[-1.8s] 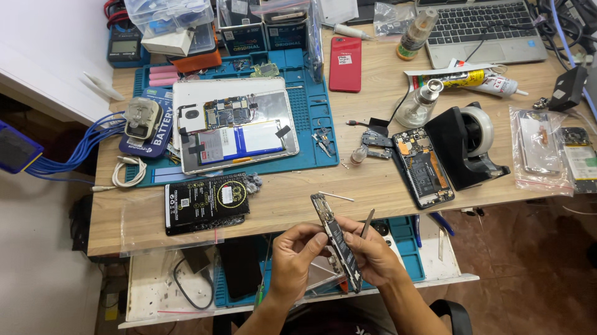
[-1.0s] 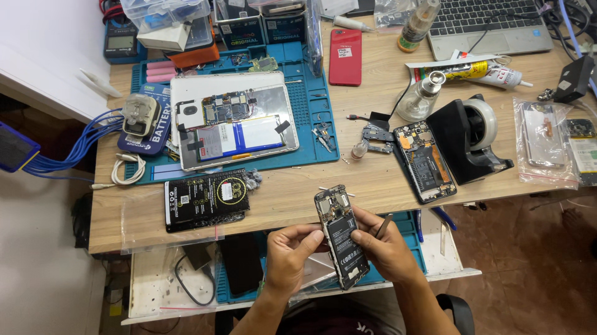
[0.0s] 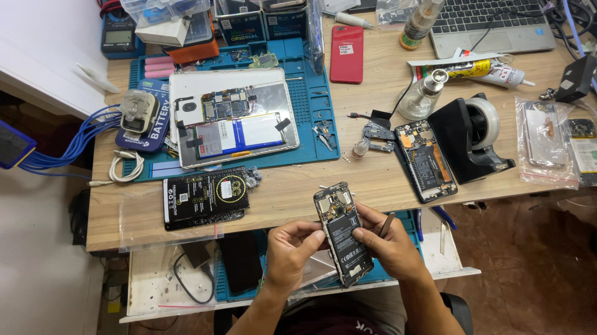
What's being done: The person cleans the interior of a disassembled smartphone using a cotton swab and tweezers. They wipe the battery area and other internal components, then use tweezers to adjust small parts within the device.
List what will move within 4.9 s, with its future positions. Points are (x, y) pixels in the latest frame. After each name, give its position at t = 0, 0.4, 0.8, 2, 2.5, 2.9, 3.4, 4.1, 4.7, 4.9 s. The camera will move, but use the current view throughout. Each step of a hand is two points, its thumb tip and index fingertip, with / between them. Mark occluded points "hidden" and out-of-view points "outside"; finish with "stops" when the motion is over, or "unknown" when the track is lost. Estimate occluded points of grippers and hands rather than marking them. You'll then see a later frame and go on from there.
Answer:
disassembled smartphone with black battery: (343, 234) (342, 232) (346, 226) (346, 228) (340, 233) (330, 229) (322, 207) stops
curved metal tweezers: (384, 229) (383, 232) (388, 234) (385, 248) (372, 261) (430, 260) (363, 221) (360, 235) stops
left hand: (323, 233)/(324, 229) (322, 230)/(323, 227) (329, 236)/(326, 224) (332, 243)/(327, 226) (325, 243)/(326, 231) (322, 240)/(325, 231) (314, 215)/(317, 203) (316, 218)/(317, 209) stops
right hand: (355, 233)/(347, 202) (354, 230)/(349, 199) (358, 229)/(359, 198) (357, 236)/(361, 205) (349, 249)/(359, 217) (471, 256)/(416, 242) (356, 223)/(354, 213) (349, 231)/(351, 226) stops

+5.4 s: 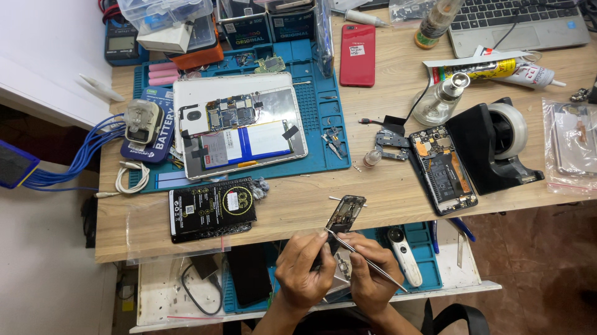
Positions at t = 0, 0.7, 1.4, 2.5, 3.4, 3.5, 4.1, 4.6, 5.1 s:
disassembled smartphone with black battery: (334, 233) (338, 239) (336, 245) (336, 246) (342, 250) (341, 250) (342, 253) (341, 258) (347, 256)
curved metal tweezers: (368, 262) (360, 295) (359, 300) (411, 294) (352, 287) (363, 285) (362, 282) (404, 243) (396, 244)
left hand: (325, 243)/(327, 234) (325, 255)/(325, 247) (326, 263)/(324, 253) (326, 260)/(328, 252) (335, 268)/(337, 257) (332, 265)/(337, 255) (333, 265)/(338, 257) (329, 266)/(333, 259) (335, 269)/(335, 259)
right hand: (355, 255)/(357, 249) (343, 282)/(350, 275) (343, 290)/(353, 284) (412, 296)/(396, 277) (360, 263)/(343, 250) (365, 263)/(355, 251) (369, 254)/(347, 245) (375, 240)/(378, 206) (359, 257)/(358, 230)

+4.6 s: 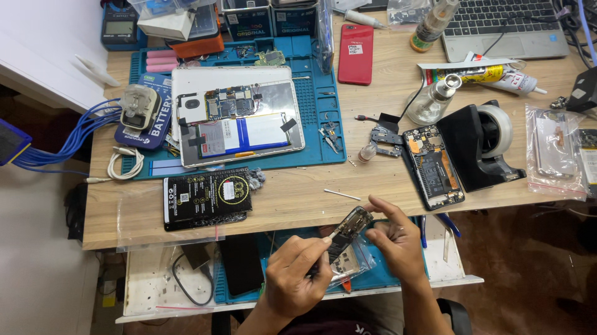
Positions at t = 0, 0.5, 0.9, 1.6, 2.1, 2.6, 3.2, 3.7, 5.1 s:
disassembled smartphone with black battery: (338, 242) (342, 243) (343, 247) (343, 258) (350, 264) (358, 231) (352, 235) (350, 240) (347, 238)
curved metal tweezers: (396, 233) (388, 234) (387, 233) (379, 233) (403, 246) (409, 219) (400, 229) (398, 221) (391, 217)
left hand: (326, 250)/(330, 243) (331, 254)/(331, 244) (330, 257)/(333, 236) (325, 255)/(339, 243) (334, 247)/(343, 237) (348, 197)/(354, 208) (347, 203)/(343, 217) (343, 207)/(345, 221) (340, 205)/(343, 219)
right hand: (368, 230)/(372, 197) (352, 246)/(352, 221) (355, 243)/(352, 219) (353, 246)/(350, 232) (367, 255)/(370, 236) (373, 226)/(377, 203) (367, 231)/(372, 210) (366, 233)/(366, 210) (362, 230)/(359, 207)

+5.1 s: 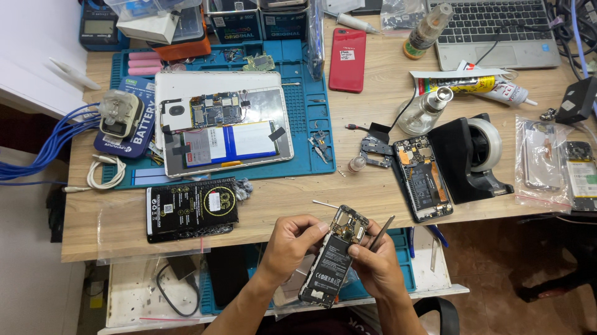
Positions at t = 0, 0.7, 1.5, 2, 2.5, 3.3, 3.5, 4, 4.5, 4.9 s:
disassembled smartphone with black battery: (334, 257) (336, 254) (342, 254) (338, 274) (343, 292) (332, 258) (330, 245) (333, 238) stops
curved metal tweezers: (380, 235) (385, 240) (386, 254) (380, 242) (370, 248) (392, 235) (458, 247) (386, 246) (379, 244) (376, 242)
left hand: (327, 225)/(331, 239) (327, 230)/(333, 233) (330, 236)/(332, 237) (316, 229)/(340, 213) (335, 311)/(336, 226) (333, 263)/(298, 207) (338, 248)/(299, 203) (342, 240)/(303, 199) (348, 239)/(305, 201) (351, 238)/(306, 200)
right hand: (349, 248)/(348, 223) (353, 249)/(354, 227) (352, 255)/(363, 242) (354, 258)/(350, 242) (350, 265)/(331, 254) (377, 234)/(364, 226) (454, 247)/(426, 236) (366, 253)/(369, 235) (364, 245)/(365, 236) (361, 243)/(361, 235)

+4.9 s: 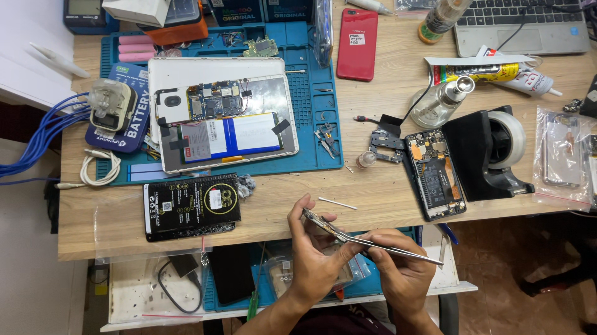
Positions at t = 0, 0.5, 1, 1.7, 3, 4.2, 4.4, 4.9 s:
curved metal tweezers: (389, 248) (391, 249) (392, 251) (391, 253) (396, 280) (393, 279) (393, 286) (385, 286)
left hand: (362, 244)/(313, 201) (364, 245)/(316, 200) (363, 248)/(315, 201) (362, 249)/(315, 201) (364, 265)/(322, 208) (366, 265)/(320, 206) (365, 262)/(320, 206) (360, 252)/(319, 197)
right hand: (373, 249)/(372, 241) (375, 249)/(375, 242) (376, 250)/(376, 243) (373, 251)/(376, 246) (375, 275)/(380, 266) (372, 269)/(376, 269) (375, 277)/(374, 274) (369, 274)/(365, 270)

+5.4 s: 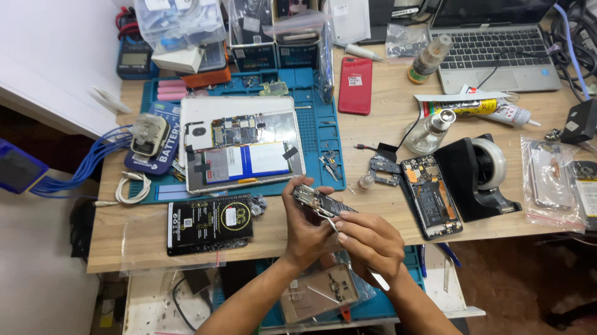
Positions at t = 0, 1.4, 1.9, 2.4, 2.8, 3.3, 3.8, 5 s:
curved metal tweezers: (356, 251) (364, 225) (364, 223) (365, 222) (366, 220) (365, 221) (363, 223) (361, 229)
right hand: (345, 245)/(338, 239) (351, 226)/(350, 218) (351, 222)/(350, 216) (353, 222)/(352, 215) (354, 220)/(353, 214) (351, 220)/(351, 216) (351, 221)/(351, 219) (352, 230)/(351, 222)

